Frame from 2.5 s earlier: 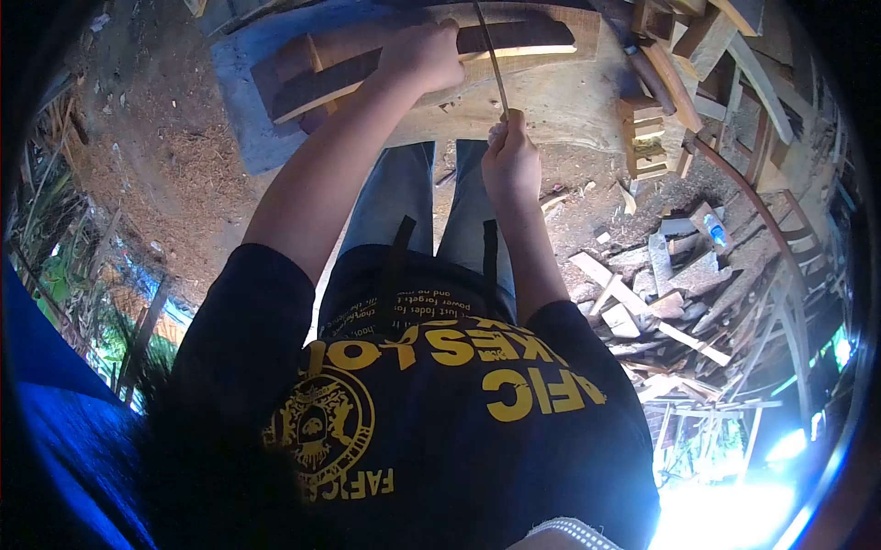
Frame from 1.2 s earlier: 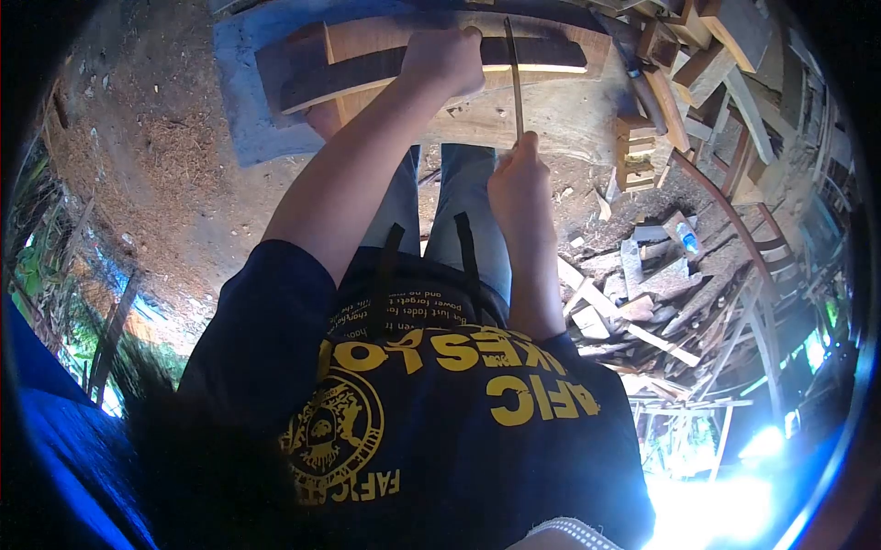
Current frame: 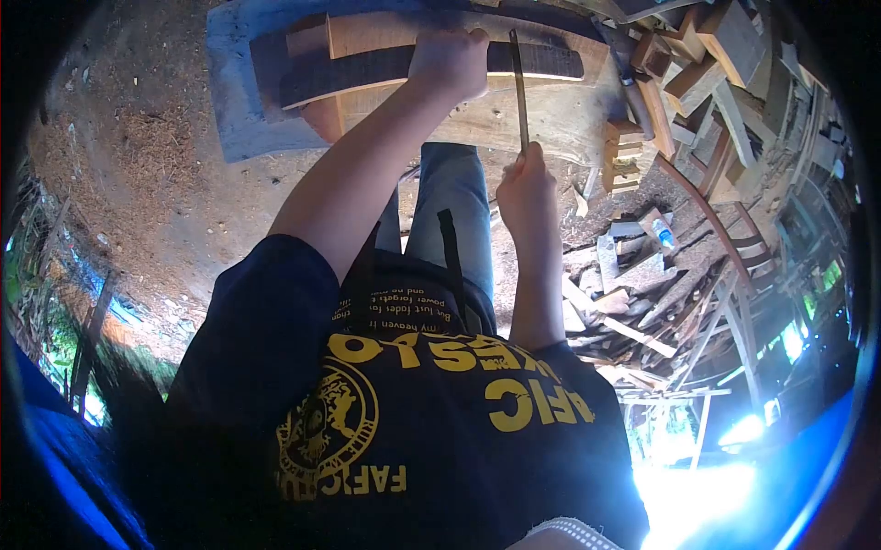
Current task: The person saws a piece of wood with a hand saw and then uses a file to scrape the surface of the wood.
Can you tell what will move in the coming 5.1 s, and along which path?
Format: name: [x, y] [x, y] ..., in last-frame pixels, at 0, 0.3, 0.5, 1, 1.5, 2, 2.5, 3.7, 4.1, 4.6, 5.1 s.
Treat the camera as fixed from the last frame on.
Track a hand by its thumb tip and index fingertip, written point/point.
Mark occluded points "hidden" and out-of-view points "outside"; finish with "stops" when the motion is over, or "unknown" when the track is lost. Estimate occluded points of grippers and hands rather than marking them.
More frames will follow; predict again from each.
hand saw with narrow blade and wrapped handle: [522, 103] [517, 83] [518, 93] [517, 63] [517, 92] [517, 67] [517, 74] [518, 80] [522, 82] [514, 56] [518, 87]
right hand: [515, 160]/[520, 157] [504, 143]/[511, 136] [504, 158]/[514, 147] [506, 122]/[519, 105] [504, 156]/[516, 139] [507, 127]/[518, 110] [508, 129]/[516, 116] [513, 133]/[516, 128] [517, 140]/[521, 133] [512, 107]/[511, 108] [514, 139]/[514, 140]

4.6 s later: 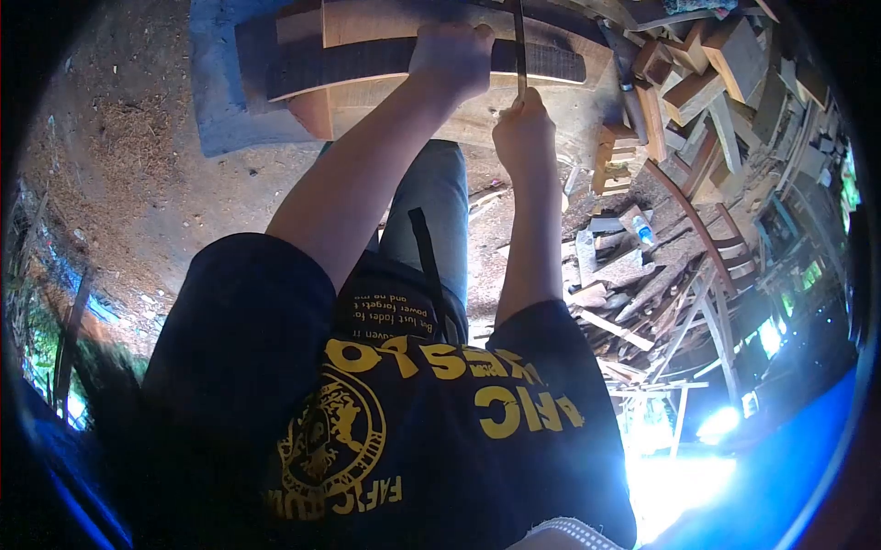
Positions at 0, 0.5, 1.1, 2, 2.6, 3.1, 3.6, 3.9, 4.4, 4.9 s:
hand saw with narrow blade and wrapped handle: [520, 55] [523, 89] [520, 54] [523, 86] [520, 90] [521, 73] [520, 67] [520, 58] [523, 79] [523, 78]
right hand: [515, 108]/[513, 109] [515, 142]/[514, 143] [512, 108]/[513, 104] [512, 142]/[514, 137] [508, 141]/[512, 134] [513, 124]/[514, 122] [511, 124]/[512, 122] [515, 113]/[514, 111] [512, 134]/[514, 131] [514, 137]/[518, 132]

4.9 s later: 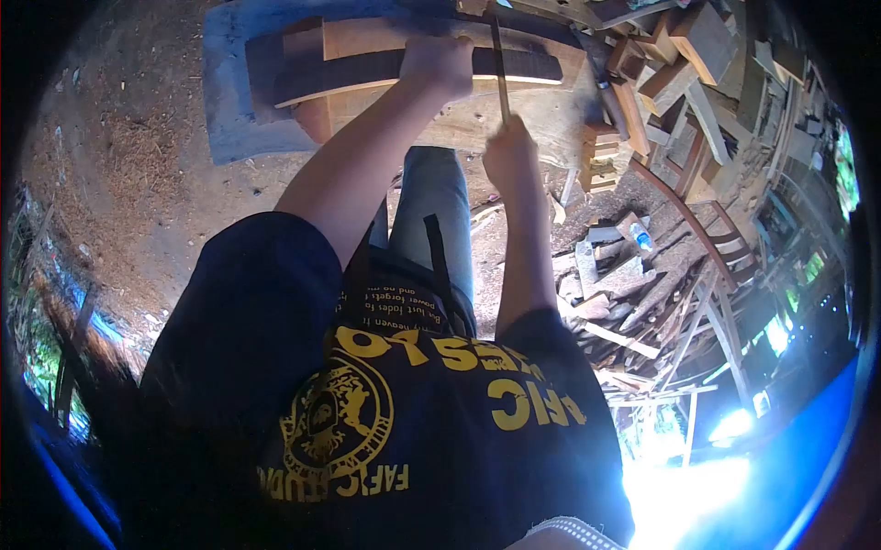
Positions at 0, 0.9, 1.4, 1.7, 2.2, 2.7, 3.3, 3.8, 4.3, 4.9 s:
hand saw with narrow blade and wrapped handle: [501, 80] [505, 76] [503, 111] [505, 102] [508, 128] [527, 231] [616, 325] [559, 219] [557, 234] [546, 252]
long curved wooden piece: [418, 65] [430, 67] [431, 63] [429, 64] [431, 66] [427, 59] [511, 139] [504, 186] [508, 177] [506, 188]
left hand: [455, 70]/[459, 57] [456, 74]/[458, 59] [457, 70]/[459, 55] [457, 68]/[458, 52] [460, 75]/[462, 56] [451, 60]/[458, 37] [528, 166]/[557, 104] [507, 202]/[552, 168] [513, 216]/[531, 143] [513, 226]/[533, 151]
right hand: [496, 134]/[500, 129] [498, 132]/[503, 119] [495, 174]/[501, 159] [500, 164]/[506, 150] [509, 189]/[510, 177] [512, 268]/[511, 263] [571, 315]/[582, 305] [521, 280]/[531, 269] [522, 309]/[526, 293] [529, 287]/[534, 280]

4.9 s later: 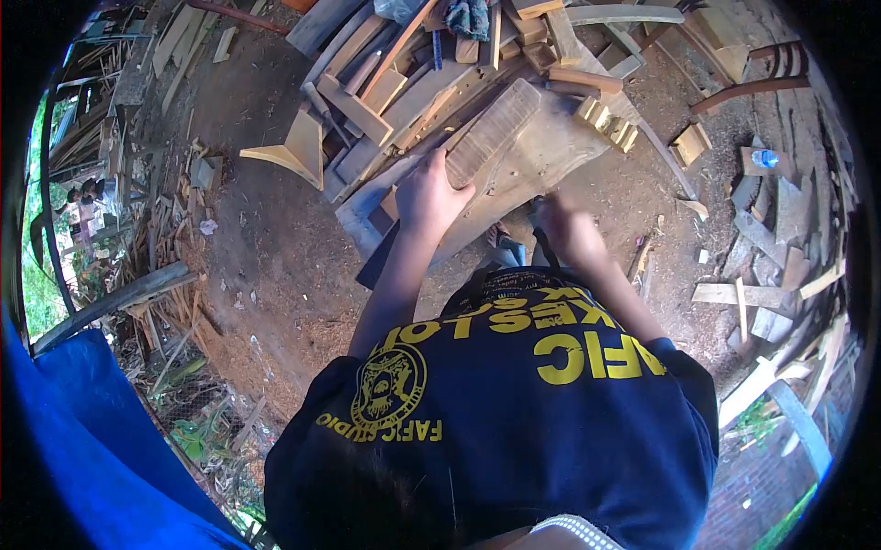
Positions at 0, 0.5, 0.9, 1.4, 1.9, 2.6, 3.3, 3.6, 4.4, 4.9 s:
hand saw with narrow blade and wrapped handle: [530, 186] [624, 146] [499, 150] [482, 154] [474, 145] [483, 157] [493, 169] [492, 168] [490, 165] [486, 158]
left hand: [470, 182]/[440, 151] [469, 162]/[448, 135] [466, 159]/[449, 151] [461, 155]/[448, 154] [457, 150]/[448, 158] stops
right hand: [548, 214]/[549, 208] [619, 185]/[617, 190] [518, 180]/[524, 179] [501, 181]/[502, 176] [488, 168]/[488, 164] [494, 181]/[494, 177] [507, 196]/[508, 193] [505, 195]/[505, 190] [506, 196]/[507, 194] [499, 186]/[501, 181]

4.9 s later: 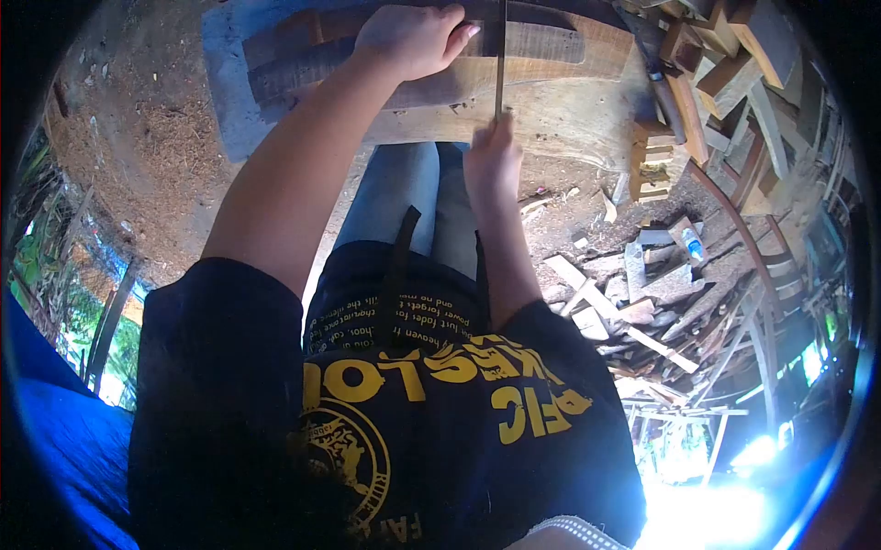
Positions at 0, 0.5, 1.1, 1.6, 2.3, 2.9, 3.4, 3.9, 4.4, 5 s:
hand saw with narrow blade and wrapped handle: [500, 71] [502, 50] [502, 43] [499, 77] [499, 74] [503, 46] [501, 96] [505, 59] [503, 60] [397, 85]
left hand: [470, 31]/[441, 27] [471, 28]/[440, 26] [472, 29]/[441, 24] [470, 29]/[445, 27] [471, 29]/[443, 29] [468, 30]/[450, 20] [472, 31]/outside [475, 46]/[502, 12] [474, 52]/[503, 15] [474, 47]/[470, 6]
right hand: [484, 128]/[490, 120] [485, 102]/[492, 102] [489, 97]/[490, 101] [484, 135]/[482, 137] [487, 123]/[490, 122] [486, 99]/[489, 96] [481, 137]/[480, 137] [488, 105]/[477, 115] [495, 99]/[485, 117] [452, 131]/[452, 125]

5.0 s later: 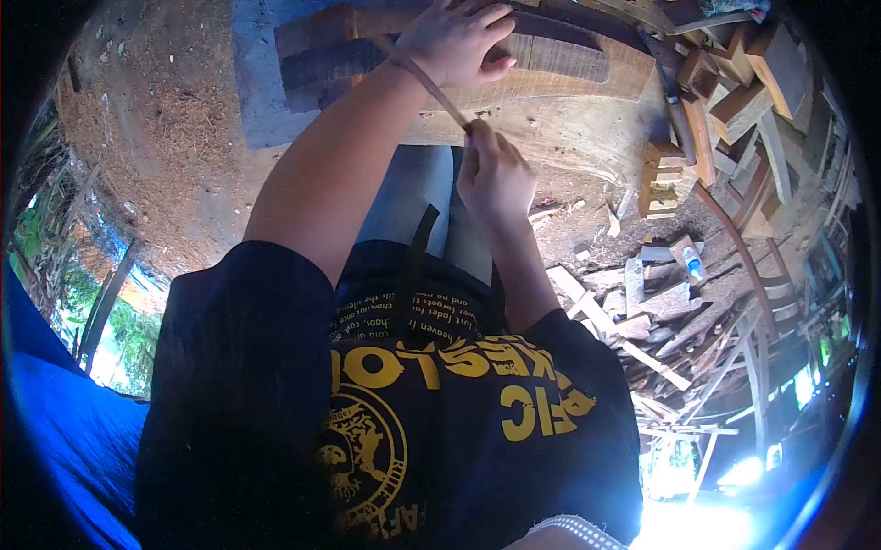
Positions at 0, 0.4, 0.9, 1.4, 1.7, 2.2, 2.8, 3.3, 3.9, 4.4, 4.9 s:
hand saw with narrow blade and wrapped handle: [432, 88] [436, 90] [393, 158] [380, 144] [559, 70] [526, 78] [529, 71] [536, 95] [525, 78] [533, 52] [524, 78]
left hand: [510, 59]/[509, 19] [509, 58]/[510, 19] [506, 62]/[505, 23] [506, 62]/[505, 21] [507, 54]/[503, 19] [503, 51]/[478, 34] [505, 48]/[484, 33] [511, 48]/[481, 38] [510, 69]/[496, 34] stops
right hand: [482, 138]/[483, 132] [482, 141]/[482, 134] [439, 210]/[437, 248] [465, 213]/[464, 201] [542, 113]/[532, 115] [514, 124]/[511, 126] [513, 116]/[513, 116] [522, 140]/[519, 136] [515, 126]/[510, 127] [521, 103]/[520, 101] [507, 138]/[508, 136]

